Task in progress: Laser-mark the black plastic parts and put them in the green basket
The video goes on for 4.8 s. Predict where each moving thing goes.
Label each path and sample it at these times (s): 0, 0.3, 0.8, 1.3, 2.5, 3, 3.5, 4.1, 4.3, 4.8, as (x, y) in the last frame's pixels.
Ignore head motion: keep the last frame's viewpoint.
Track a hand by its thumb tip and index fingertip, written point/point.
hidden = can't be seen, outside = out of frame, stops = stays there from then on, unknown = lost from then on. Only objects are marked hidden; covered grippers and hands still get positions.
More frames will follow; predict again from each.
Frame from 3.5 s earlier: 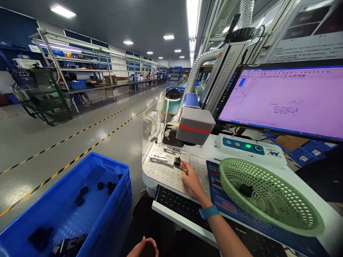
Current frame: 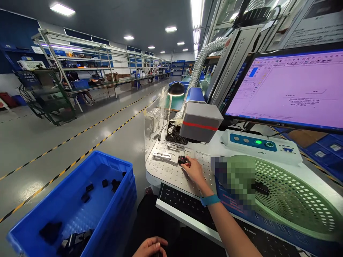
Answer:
black plastic part: hidden hidden (156, 254) (153, 255) (157, 250) (157, 245) (160, 247) (183, 160) stops
right hand: (184, 164)/(186, 156) (188, 169)/(186, 158) (190, 169)/(186, 158) (192, 214)/(189, 212) (184, 165)/(186, 159) unknown

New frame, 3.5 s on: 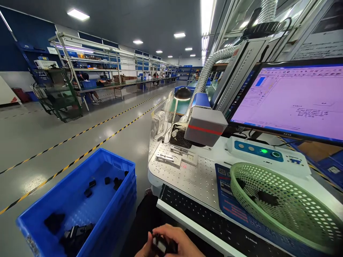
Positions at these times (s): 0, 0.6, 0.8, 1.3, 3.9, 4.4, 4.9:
black plastic part: (160, 245) (186, 163) (184, 164) (184, 163) hidden hidden hidden
left hand: (149, 230)/(166, 242) (149, 226)/(160, 236) (150, 227)/(160, 236) (151, 227)/(160, 235) (168, 252)/(162, 233) (157, 236)/(158, 221) unknown

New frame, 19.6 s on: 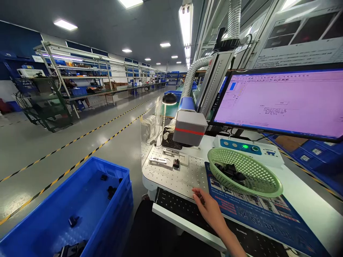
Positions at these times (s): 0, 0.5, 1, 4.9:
black plastic part: (176, 163) (176, 163) (189, 159) hidden
black plastic part: hidden hidden (159, 235) (200, 158)
right hand: (194, 195)/(192, 192) (188, 184)/(188, 180) (191, 162)/(194, 157) (198, 161)/(204, 156)

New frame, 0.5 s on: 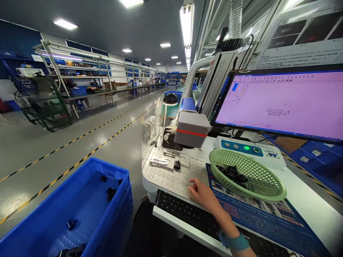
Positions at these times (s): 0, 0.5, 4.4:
black plastic part: (177, 165) (190, 161) hidden
black plastic part: hidden (160, 240) (201, 160)
right hand: (189, 186)/(189, 182) (192, 164)/(195, 159) (199, 162)/(205, 157)

